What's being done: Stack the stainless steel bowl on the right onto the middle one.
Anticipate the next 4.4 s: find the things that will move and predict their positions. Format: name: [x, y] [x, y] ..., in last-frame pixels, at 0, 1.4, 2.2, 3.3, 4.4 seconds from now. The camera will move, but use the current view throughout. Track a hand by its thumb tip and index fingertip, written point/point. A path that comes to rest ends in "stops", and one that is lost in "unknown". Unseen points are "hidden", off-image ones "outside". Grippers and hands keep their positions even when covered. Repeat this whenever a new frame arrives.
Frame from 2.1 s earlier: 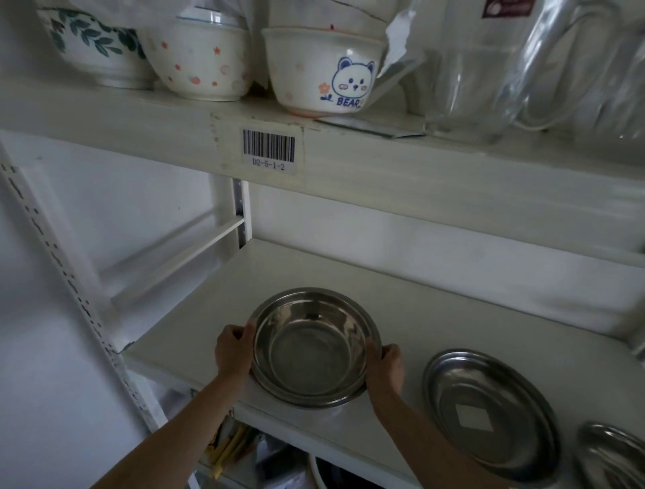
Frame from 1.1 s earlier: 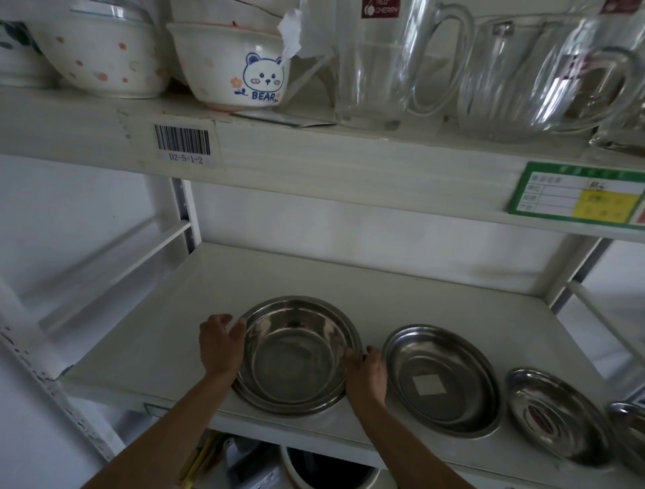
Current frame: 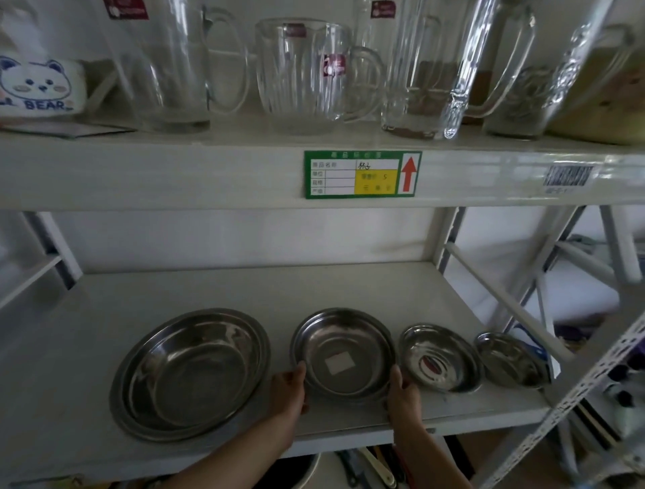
large stainless steel bowl: [192, 374] [192, 374] [192, 374] [195, 373] [281, 360]
medium steel bowl with white sticker: [344, 356] [264, 309] [196, 362] [194, 371] [279, 357]
left hand: [301, 363]/[308, 383] [206, 323]/[221, 327] [137, 382]/[130, 395] [128, 380]/[135, 392] [227, 351]/[231, 365]
right hand: [394, 365]/[384, 386] [320, 309]/[307, 332] [253, 346]/[256, 355] [252, 340]/[268, 348] [333, 344]/[329, 360]

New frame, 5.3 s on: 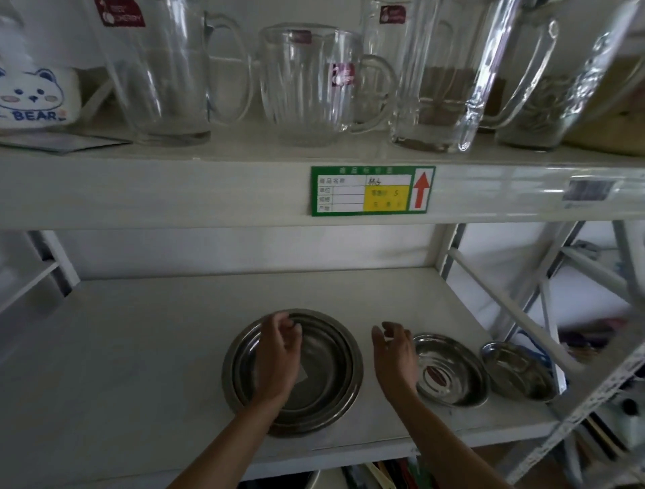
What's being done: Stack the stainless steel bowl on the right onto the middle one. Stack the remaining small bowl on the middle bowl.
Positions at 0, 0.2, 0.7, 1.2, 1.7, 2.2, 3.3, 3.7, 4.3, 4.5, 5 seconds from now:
small steel bowl with red sticker: [447, 370] [447, 370] [447, 370] [450, 369] [450, 370] [429, 348] [294, 336] [293, 358] [296, 362] stops
smallest plain steel bowl: [518, 371] [518, 371] [518, 371] [520, 372] [521, 371] [505, 351] [353, 296] [307, 329] [298, 355] [296, 361] [295, 364]
left hand: [298, 326]/[290, 317] [360, 335]/[359, 326] [429, 371]/[407, 370] [428, 367]/[412, 372] [424, 372]/[424, 389] [403, 359]/[408, 373] [269, 350]/[273, 344] [264, 366]/[268, 370] [258, 374]/[257, 375] [248, 372]/[241, 381] [256, 355]/[215, 338]
right hand: [377, 326]/[384, 324] [421, 327]/[423, 326] [550, 396]/[551, 413] [534, 391]/[532, 411] [535, 396]/[523, 403] [517, 379]/[505, 379] [375, 314]/[368, 320] [333, 336]/[328, 342] [332, 357]/[329, 365] [323, 359]/[327, 371] [332, 329]/[345, 316]

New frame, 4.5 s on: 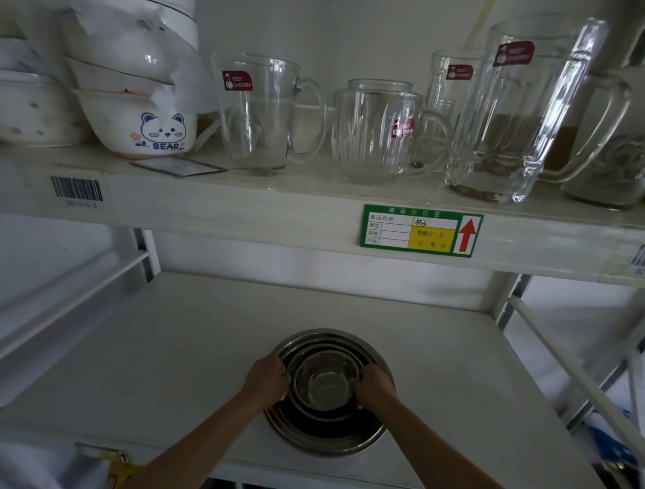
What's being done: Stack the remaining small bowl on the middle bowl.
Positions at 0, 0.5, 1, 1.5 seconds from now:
left hand: [281, 380]/[274, 387] [291, 366]/[258, 341] [304, 372]/[264, 351] [302, 370]/[264, 351]
right hand: [354, 385]/[356, 397] [367, 356]/[382, 346] [352, 369]/[391, 362] [355, 371]/[390, 364]

